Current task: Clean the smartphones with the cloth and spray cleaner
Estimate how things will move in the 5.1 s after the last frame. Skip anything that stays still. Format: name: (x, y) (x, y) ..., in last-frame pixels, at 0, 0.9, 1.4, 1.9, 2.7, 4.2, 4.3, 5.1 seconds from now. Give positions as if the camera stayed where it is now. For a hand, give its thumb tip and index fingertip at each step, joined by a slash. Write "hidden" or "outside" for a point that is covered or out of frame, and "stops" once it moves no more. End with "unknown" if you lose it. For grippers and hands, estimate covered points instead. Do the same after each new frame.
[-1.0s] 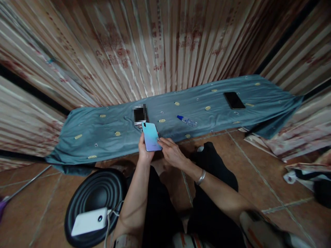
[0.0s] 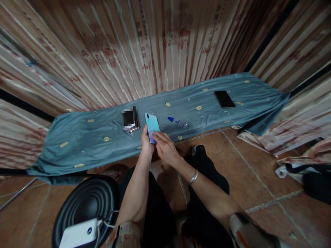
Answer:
blue-purple gradient smartphone: (153, 127) (152, 124) (142, 129) (142, 130) (146, 132) (155, 139) (155, 139) (159, 142)
small white cleaning cloth: (154, 134) (151, 133) (150, 139) (141, 141) (153, 136) hidden hidden hidden
left hand: (147, 123)/(154, 125) (146, 122)/(153, 125) (134, 126)/(140, 125) (134, 129)/(144, 129) (139, 127)/(145, 127) (150, 132)/(155, 130) (151, 133)/(156, 130) (156, 135)/(159, 132)
right hand: (158, 143)/(150, 135) (156, 144)/(147, 135) (157, 150)/(148, 139) (149, 155)/(139, 143) (157, 147)/(150, 136) (163, 132)/(158, 125) stops

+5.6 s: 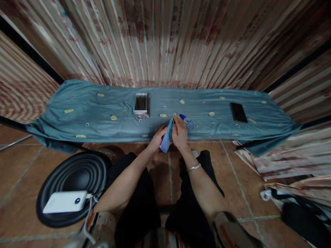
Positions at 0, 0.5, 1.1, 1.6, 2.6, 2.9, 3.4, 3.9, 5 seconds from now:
blue-purple gradient smartphone: (167, 136) (167, 136) (165, 136) (166, 136) (164, 134) (164, 133) (164, 132) (164, 132) (163, 129)
left hand: (168, 128)/(169, 124) (168, 127)/(171, 125) (167, 126)/(169, 124) (167, 126)/(169, 124) (165, 124)/(167, 123) (164, 124)/(166, 123) (163, 124)/(167, 123) (162, 123)/(166, 122) (159, 122)/(165, 122)

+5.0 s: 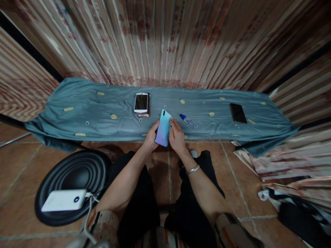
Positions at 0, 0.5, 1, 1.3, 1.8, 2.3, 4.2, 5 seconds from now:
right hand: (171, 129)/(168, 120) (169, 134)/(164, 123) (169, 134)/(163, 123) (170, 131)/(166, 120) (168, 132)/(164, 122) (167, 134)/(162, 122) (164, 140)/(158, 128) (162, 148)/(153, 136)

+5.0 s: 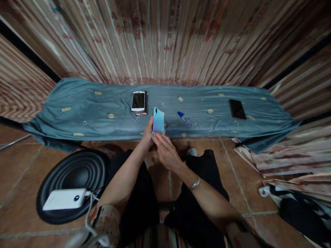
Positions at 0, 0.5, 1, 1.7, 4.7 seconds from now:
small white cleaning cloth: (154, 134) (157, 128) (159, 126) (157, 132) (160, 145)
right hand: (159, 146)/(150, 135) (162, 140)/(154, 129) (163, 138)/(156, 127) (164, 143)/(155, 132) (163, 132)/(162, 137)

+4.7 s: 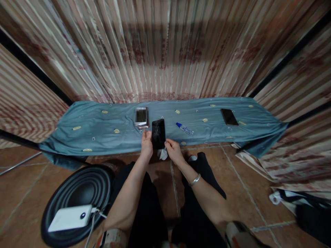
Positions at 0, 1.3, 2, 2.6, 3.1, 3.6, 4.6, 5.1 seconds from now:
blue-purple gradient smartphone: hidden (163, 140) (163, 146) (161, 143) (159, 133) (156, 134) (155, 135) (158, 137)
small white cleaning cloth: (163, 154) hidden hidden hidden (154, 140) (156, 144) (165, 143) (171, 150)
right hand: (165, 141)/(164, 147) (170, 133)/(167, 126) (167, 134)/(161, 127) (160, 140)/(154, 137) (157, 146)/(150, 145) (156, 152)/(149, 151) (168, 149)/(160, 148) (174, 145)/(169, 144)

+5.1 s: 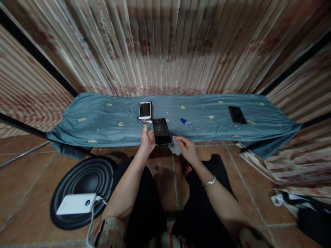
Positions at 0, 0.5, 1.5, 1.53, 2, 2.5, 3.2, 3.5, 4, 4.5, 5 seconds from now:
blue-purple gradient smartphone: (161, 132) (165, 132) (166, 115) (166, 114) (168, 107) (171, 106) stops
small white cleaning cloth: (175, 146) (173, 152) (171, 131) (170, 130) (169, 121) (172, 120) (173, 120) (174, 119) (174, 118) (167, 117) (166, 118)
left hand: (145, 125)/(160, 125) (149, 125)/(162, 126) (158, 116)/(163, 117) (159, 116)/(163, 116) (164, 111)/(165, 114) unknown
right hand: (178, 141)/(173, 139) (173, 140)/(173, 141) (171, 121)/(174, 124) (171, 120)/(173, 123) (171, 113)/(173, 116) (174, 112)/(175, 116) (176, 115)/(175, 115) (177, 114)/(176, 114) (178, 114)/(176, 113) (183, 124)/(182, 121) (180, 117)/(178, 119)

